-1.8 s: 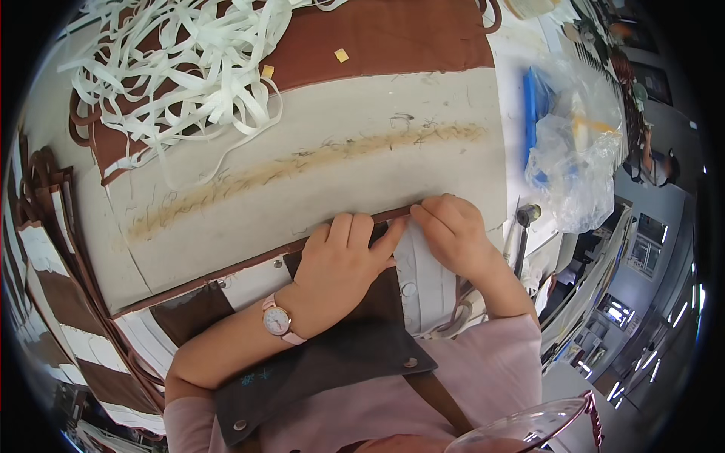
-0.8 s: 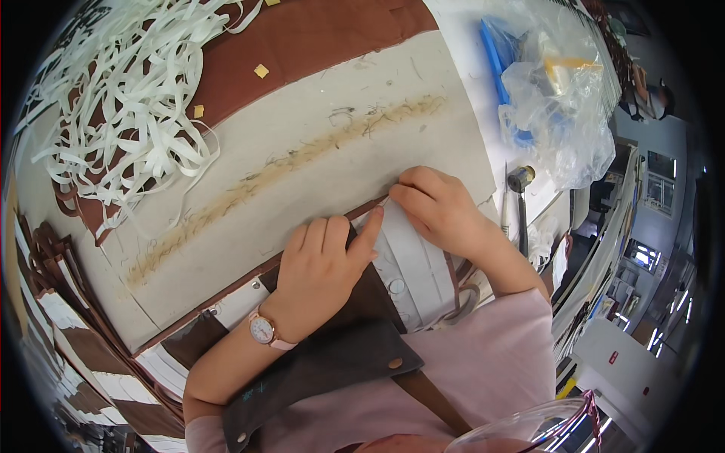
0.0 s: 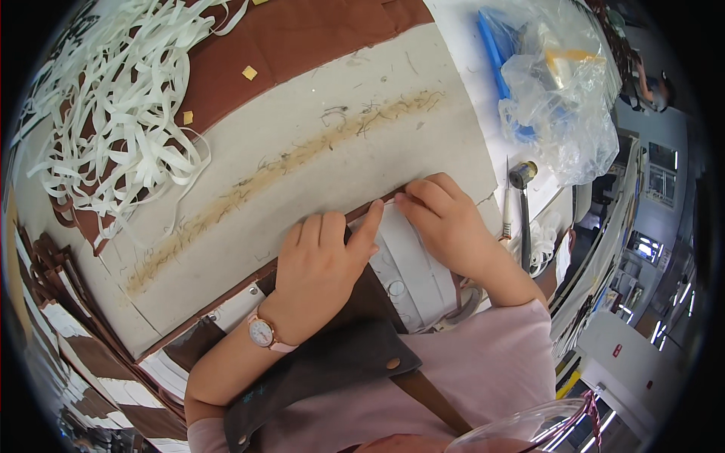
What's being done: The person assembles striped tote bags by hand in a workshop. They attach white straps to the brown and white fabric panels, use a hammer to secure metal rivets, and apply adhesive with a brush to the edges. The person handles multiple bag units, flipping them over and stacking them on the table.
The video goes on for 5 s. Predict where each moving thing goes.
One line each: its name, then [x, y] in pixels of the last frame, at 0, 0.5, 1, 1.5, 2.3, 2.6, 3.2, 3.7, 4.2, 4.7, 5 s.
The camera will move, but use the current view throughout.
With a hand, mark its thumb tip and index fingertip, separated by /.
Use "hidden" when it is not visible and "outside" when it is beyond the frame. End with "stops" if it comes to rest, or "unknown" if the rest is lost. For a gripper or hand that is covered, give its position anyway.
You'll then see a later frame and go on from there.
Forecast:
brown and white striped tote bag panel: [272, 319] [268, 315] [259, 320] [277, 324] [283, 338] stops
black-handled hammer: [526, 206] [526, 206] [526, 206] [526, 206] [535, 180] [467, 198] [452, 203] [361, 262] [323, 268] [232, 314] [243, 318]
left hand: [365, 251]/[376, 208] [353, 258]/[369, 220] [343, 251]/[359, 217] [340, 244]/[359, 210] [310, 302]/[292, 268] [315, 302]/[295, 268] [319, 302]/[299, 266] [311, 307]/[300, 287] [267, 354]/[245, 332] [248, 367]/[221, 348] [208, 377]/[184, 365]
right hand: [415, 213]/[398, 198] [405, 227]/[396, 201] [398, 231]/[388, 208] [403, 204]/[391, 187] [522, 189]/[510, 189] [460, 190]/[471, 196] [448, 200]/[461, 207] [353, 267]/[392, 258] [321, 263]/[355, 251] [236, 315]/[267, 297] [243, 320]/[270, 304]

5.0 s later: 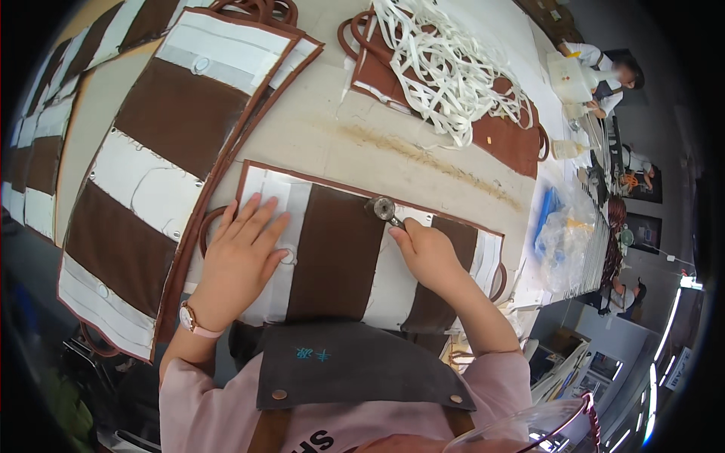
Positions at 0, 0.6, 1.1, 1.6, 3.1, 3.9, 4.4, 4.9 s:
brown and white striped tote bag panel: [394, 270] [394, 270] [394, 270] [417, 290] [385, 254] [394, 263] stops
black-handled hammer: [400, 226] [340, 155] [522, 252] [514, 289] stops
left hand: [278, 255]/[286, 221] [275, 254]/[283, 221] [199, 270]/[170, 235] [559, 337]/[574, 232] [214, 215]/[215, 194] [295, 233]/[296, 189] [283, 224]/[290, 187] [235, 195]/[243, 178]
right hand: [393, 229]/[408, 236] [322, 165]/[343, 174] [518, 251]/[518, 262] [484, 381]/[513, 238] [502, 277]/[506, 268] [440, 240]/[468, 223] [482, 237]/[500, 231] [501, 258]/[501, 251]

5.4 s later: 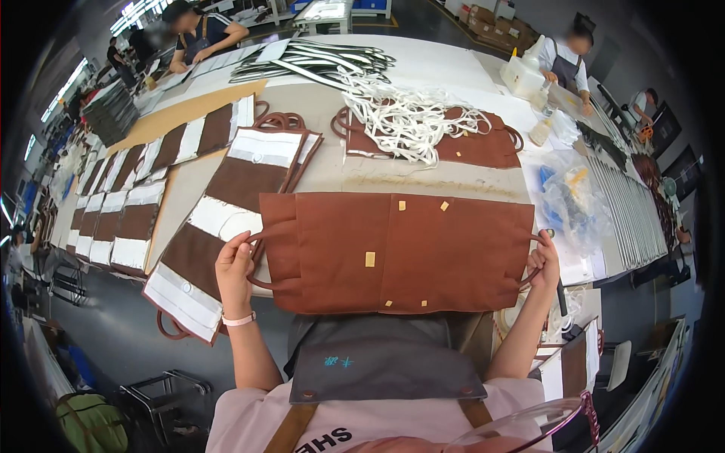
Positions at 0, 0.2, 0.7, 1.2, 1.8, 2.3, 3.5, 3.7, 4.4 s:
brown and white striped tote bag panel: [402, 253] [402, 258] [405, 266] [412, 271] [410, 267] [412, 270] [421, 171] [426, 243] [403, 262]
left hand: [244, 244]/[246, 233] [250, 251]/[252, 240] [260, 254]/[264, 246] [291, 224]/[285, 206] [286, 214]/[289, 214] [281, 214]/[284, 215] [217, 141]/[224, 144] [245, 247]/[244, 249] [278, 261]/[278, 257]
right hand: [539, 246]/[540, 229] [540, 247]/[542, 231] [542, 253]/[543, 237] [546, 260]/[549, 245] [542, 257]/[543, 243] [544, 260]/[546, 248] [571, 216]/[574, 203] [559, 236]/[560, 226] [563, 278]/[559, 273]

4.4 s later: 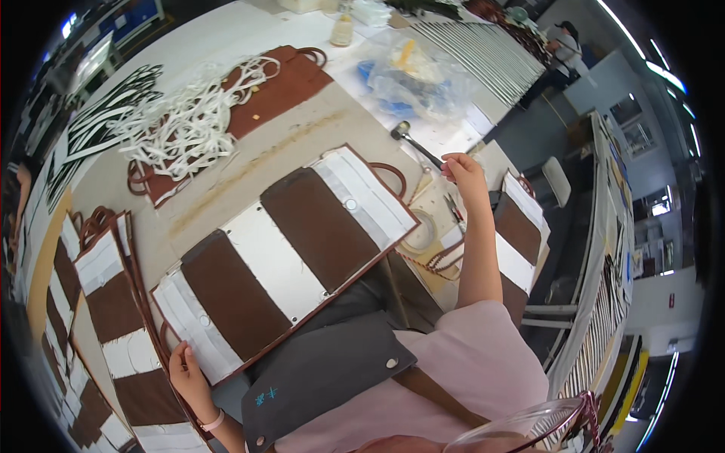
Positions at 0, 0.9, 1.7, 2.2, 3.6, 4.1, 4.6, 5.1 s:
thin white strap: hidden [212, 192] [240, 254] [251, 287] [272, 234] [238, 238] [229, 225] [232, 230]
left hand: [186, 350]/[184, 344] [257, 321]/[238, 300] [180, 239]/[218, 226] [173, 332]/[181, 322] [199, 292]/[198, 287] [194, 292]/[192, 285] [209, 300]/[186, 282] [209, 304]/[185, 287]
right hand: [448, 161]/[441, 158] [217, 194]/[219, 188] [296, 250]/[294, 255] [342, 225]/[344, 225] [361, 168]/[370, 163] [208, 285]/[200, 276] [188, 268]/[195, 265] [190, 275]/[198, 272]

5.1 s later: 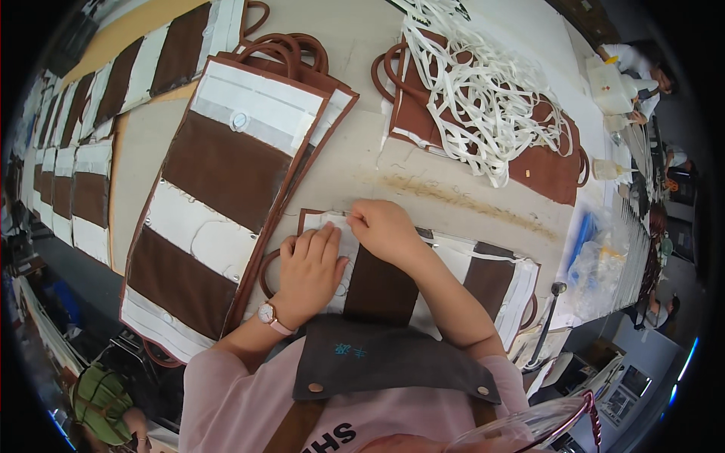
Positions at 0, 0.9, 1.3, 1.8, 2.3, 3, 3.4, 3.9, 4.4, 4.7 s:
thin white strap: [435, 243] [432, 243] [432, 243] [436, 243] [441, 246] [444, 241] [444, 240] [440, 242] [397, 239] [402, 248]
left hand: [341, 261]/[337, 229] [341, 259]/[337, 222] [341, 258]/[337, 222] [338, 258]/[339, 221] [337, 261]/[339, 222] [348, 245]/[348, 213] [357, 242]/[356, 213] [356, 244]/[357, 216] [361, 269]/[349, 226] [360, 274]/[349, 227]
right hand: [350, 220]/[359, 224] [350, 222]/[357, 226] [348, 224]/[355, 225] [368, 228]/[375, 231] [382, 230]/[392, 234] [373, 214]/[378, 214] [368, 213]/[375, 213] [370, 216]/[377, 216] [393, 245]/[403, 242] [409, 250]/[414, 252]

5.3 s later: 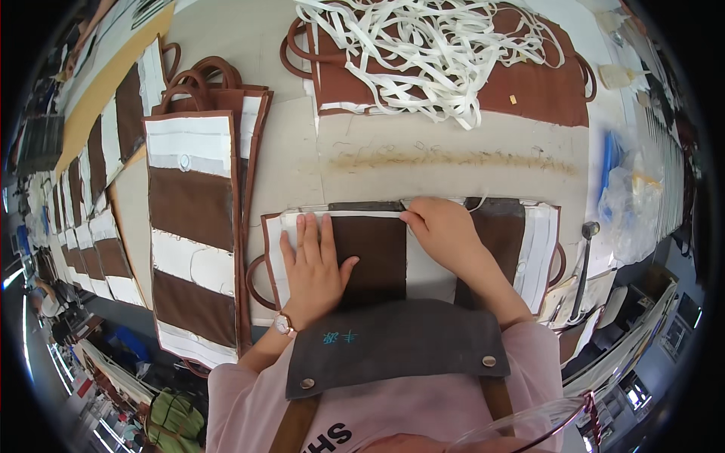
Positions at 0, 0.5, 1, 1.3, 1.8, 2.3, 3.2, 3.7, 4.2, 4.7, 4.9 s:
thin white strap: [397, 214] [394, 211] [394, 210] [394, 211] [392, 210] [402, 211] [420, 212] [420, 207] [421, 206] [428, 202] [436, 204]
left hand: [353, 259]/[324, 216] [352, 258]/[334, 215] [352, 257]/[332, 212] [353, 257]/[340, 213] [349, 252]/[350, 212] unknown
right hand: [404, 214]/[417, 219] [401, 210]/[414, 215] [401, 210]/[412, 214] [398, 209]/[414, 214] [397, 210]/[411, 213] [456, 241]/[461, 238] [466, 214]/[476, 220] [455, 205]/[467, 210] [454, 205]/[466, 212] [451, 203]/[462, 211] [479, 212]/[488, 216]

